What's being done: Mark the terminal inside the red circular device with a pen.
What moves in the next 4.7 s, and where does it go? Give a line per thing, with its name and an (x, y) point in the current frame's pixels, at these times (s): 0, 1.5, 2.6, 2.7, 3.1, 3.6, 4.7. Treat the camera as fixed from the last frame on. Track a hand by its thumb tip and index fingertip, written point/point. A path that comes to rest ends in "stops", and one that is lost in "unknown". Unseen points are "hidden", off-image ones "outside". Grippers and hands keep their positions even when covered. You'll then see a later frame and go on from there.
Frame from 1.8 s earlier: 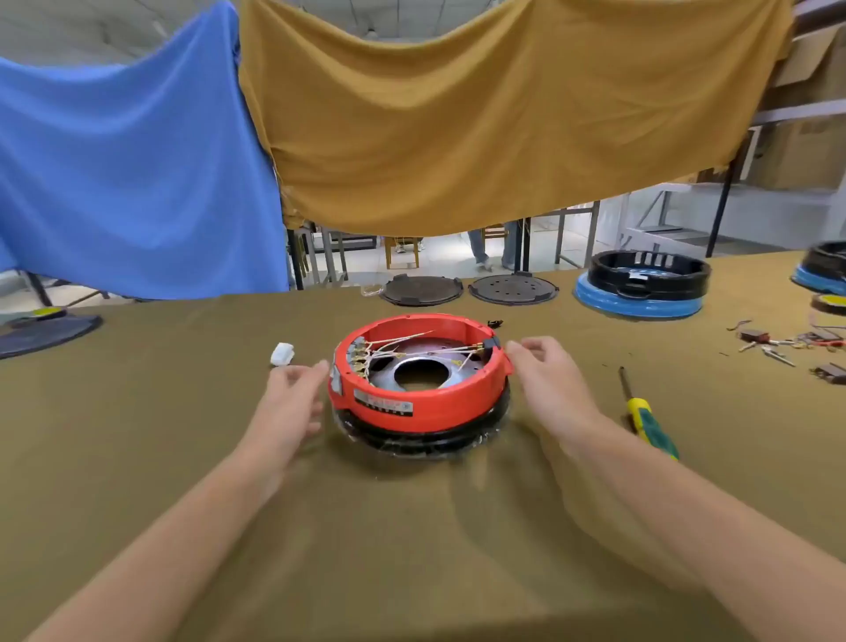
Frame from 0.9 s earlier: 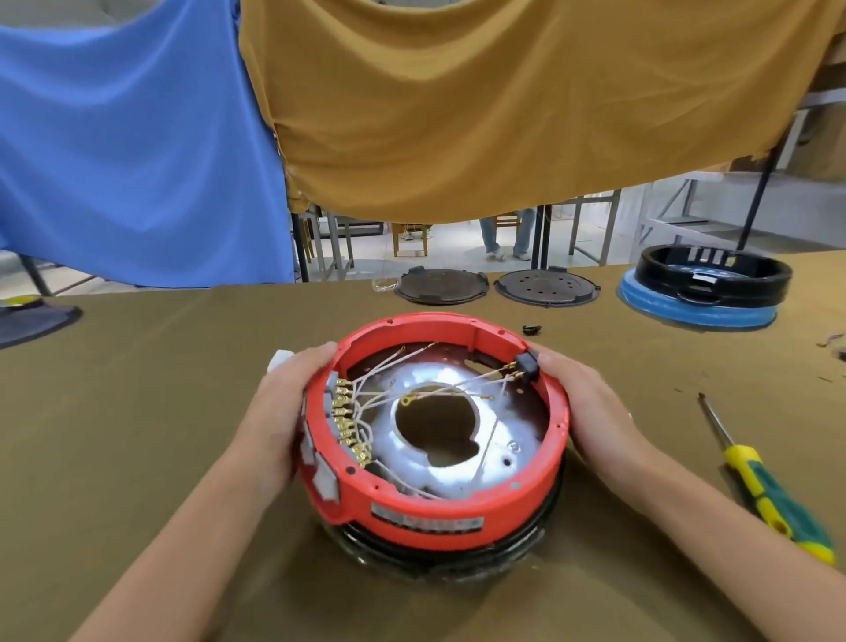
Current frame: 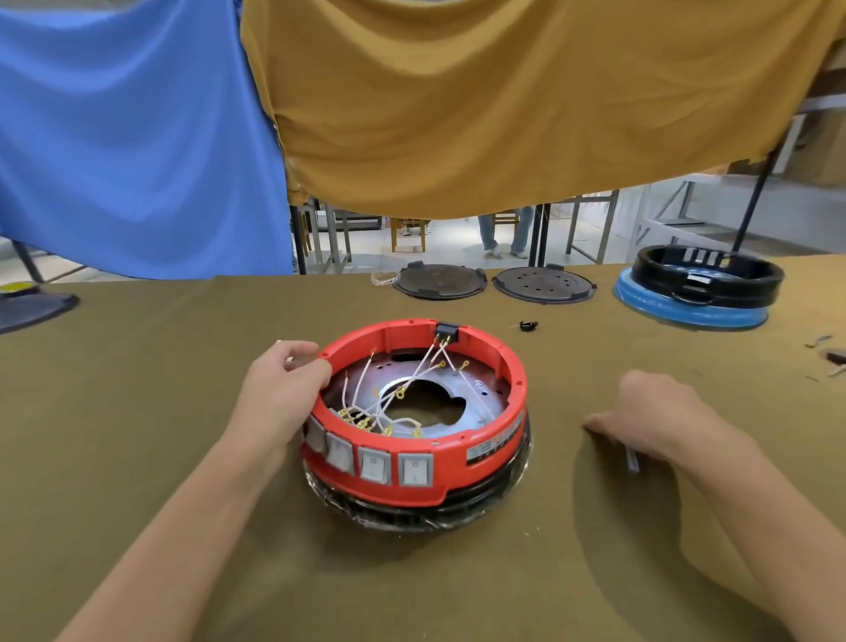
red circular appliance housing: (416, 418) (420, 486) stops
gray pen-like tool: (631, 454) (509, 348) (504, 364) stops
short white wire with brass terminals: (453, 367) (453, 367) (482, 401) (481, 401) (476, 397) stops
left hand: (319, 373)/(324, 345) (434, 351)/(422, 357) (453, 384)/(447, 391) stops
right hand: (582, 416)/(624, 420) (485, 346)/(486, 352) (488, 360)/(489, 370) (487, 360)/(488, 369) (482, 357)/(484, 371) (481, 358)/(480, 369) (489, 362)/(490, 370)

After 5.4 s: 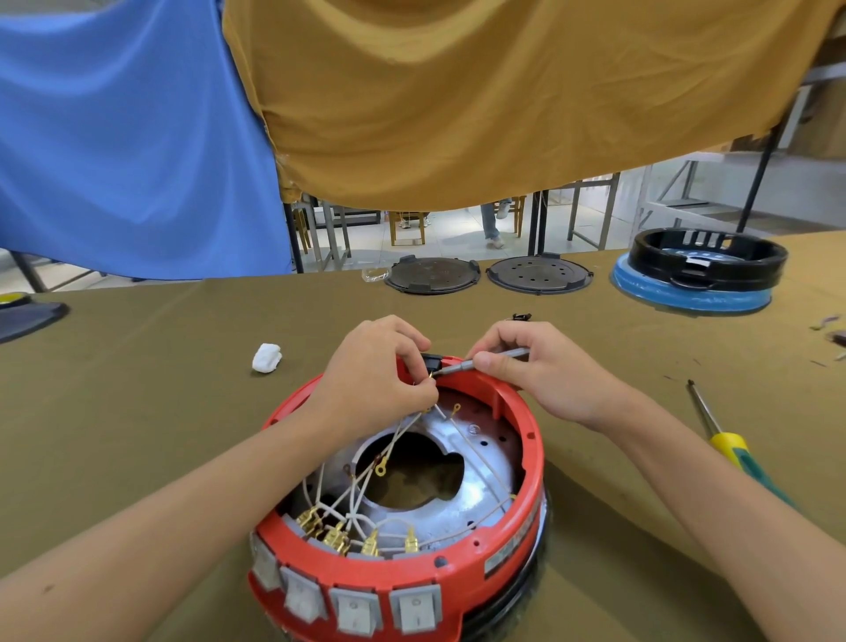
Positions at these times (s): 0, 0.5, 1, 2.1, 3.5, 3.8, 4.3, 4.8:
gray pen-like tool: (481, 361) (482, 363) (482, 364) (503, 335) (565, 349) (544, 338) (516, 344) (507, 354)
short white wire with brass terminals: (438, 404) (438, 403) (438, 404) (410, 327) (547, 392) (548, 400) stops
left hand: (431, 386)/(429, 395) (430, 385)/(428, 395) (430, 383)/(430, 395) (413, 320)/(415, 340) (371, 358)/(397, 354) (368, 363)/(396, 360) (368, 373)/(400, 368) (379, 367)/(410, 362)
right hand: (474, 357)/(473, 367) (472, 360)/(473, 370) (471, 358)/(472, 369) (495, 332)/(469, 313) (552, 351)/(548, 362) (535, 321)/(514, 314) (502, 337)/(479, 319) (492, 353)/(470, 337)

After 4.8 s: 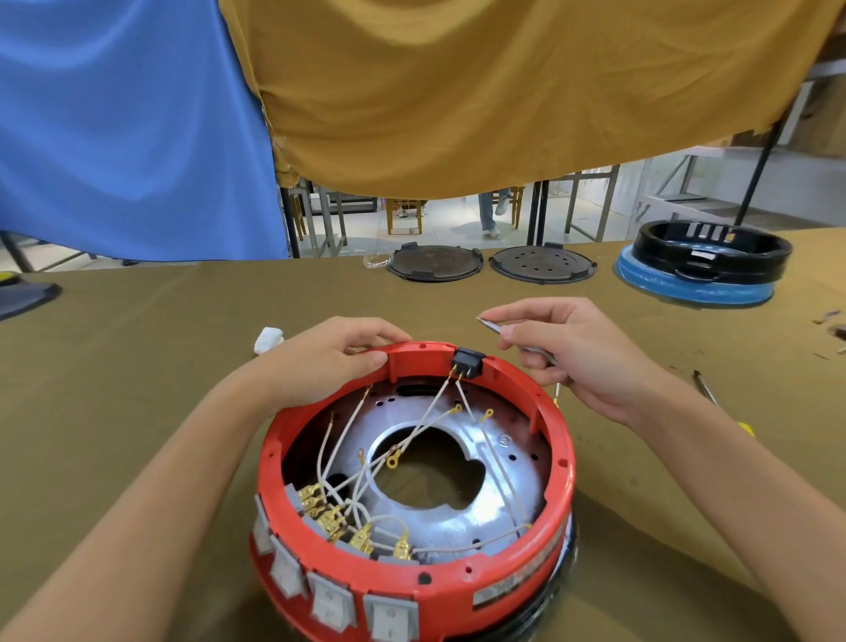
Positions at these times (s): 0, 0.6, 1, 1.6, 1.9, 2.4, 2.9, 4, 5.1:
gray pen-like tool: (518, 340) (517, 344) (498, 347) (517, 333) (522, 325) (522, 319) (510, 329) (499, 340) (509, 331)
longer white wire with brass terminals: (426, 417) (426, 417) (426, 417) (444, 407) stops
left hand: (387, 352)/(419, 347) (412, 357)/(416, 358) (450, 383)/(443, 386) (464, 370)/(460, 378) (471, 368)/(466, 377) (474, 365)/(471, 375) (474, 363)/(474, 374) (479, 368)/(480, 379) (478, 364)/(481, 373)
right hand: (503, 340)/(481, 322) (499, 342)/(479, 327) (502, 351)/(476, 339) (503, 338)/(492, 332) (505, 326)/(506, 320) (527, 288)/(516, 309) (499, 313)/(502, 328) (485, 330)/(486, 343) (501, 321)/(497, 330)

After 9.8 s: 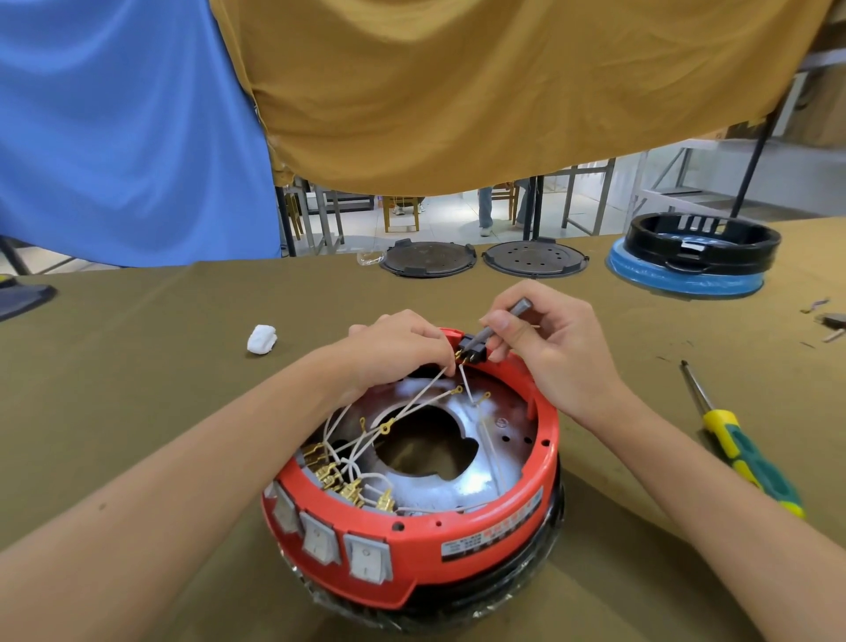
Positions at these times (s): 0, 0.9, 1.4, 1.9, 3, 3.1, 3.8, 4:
red circular appliance housing: (412, 465) (412, 465) (412, 465) (412, 465) (412, 465) (415, 466) (409, 472) (452, 490)
gray pen-like tool: (494, 326) (504, 321) (502, 294) (541, 276) (573, 299) (560, 294) (523, 289) (522, 287)
longer white wire with brass terminals: (423, 392) (416, 390) (415, 351) (466, 327) (570, 395) stops
left hand: (458, 364)/(461, 380) (455, 360)/(448, 379) (440, 309)/(443, 328) (499, 285)/(492, 305) (341, 364)/(356, 354) (336, 367)/(355, 355) (317, 387)/(341, 371) (371, 356)/(388, 345)
right hand: (492, 317)/(488, 324) (508, 301)/(502, 317) (519, 306)/(506, 293) (511, 282)/(494, 290) (576, 299)/(560, 304) (564, 294)/(550, 283) (524, 276)/(492, 289) (524, 274)/(488, 284)

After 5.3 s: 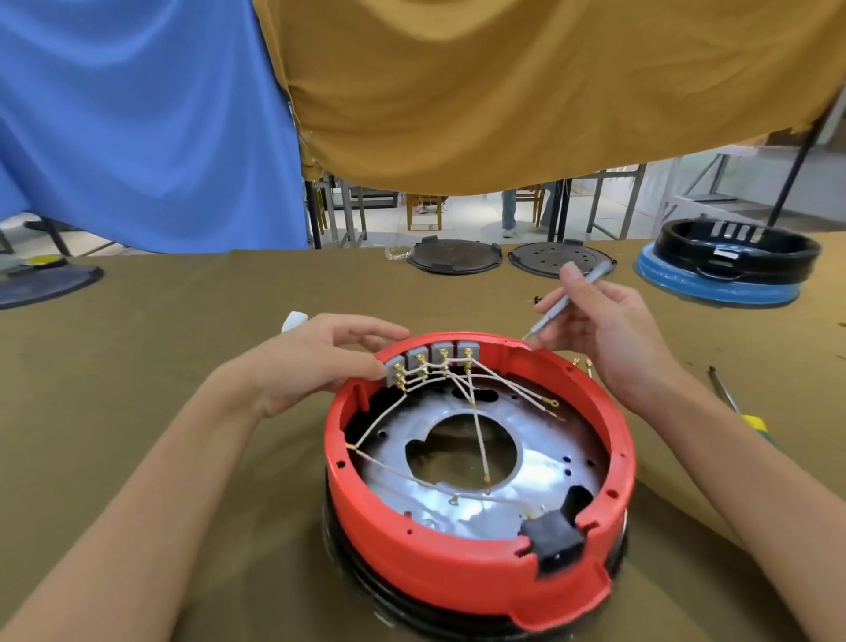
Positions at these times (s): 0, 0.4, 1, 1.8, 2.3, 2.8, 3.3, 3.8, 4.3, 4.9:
red circular appliance housing: (478, 470) (469, 473) (456, 497) (436, 517) (436, 496) stops
gray pen-like tool: (568, 299) (547, 300) (510, 314) (486, 330) (502, 323) (499, 325) (505, 319) stops
left hand: (386, 378)/(414, 344) (390, 371)/(420, 350) (415, 369)/(432, 351) (454, 406)/(452, 395) (435, 366)/(456, 369) (466, 361)/(469, 376) (470, 368)/(468, 383) (467, 369)/(469, 389) (468, 373)/(472, 392) (470, 375)/(472, 389)
right hand: (565, 264)/(538, 306) (539, 283)/(526, 303) (497, 300)/(486, 328) (461, 312)/(468, 339) (477, 310)/(489, 334) (475, 314)/(487, 338) (481, 304)/(492, 332) (485, 299)/(493, 330) (487, 297)/(495, 340) (483, 306)/(487, 335)

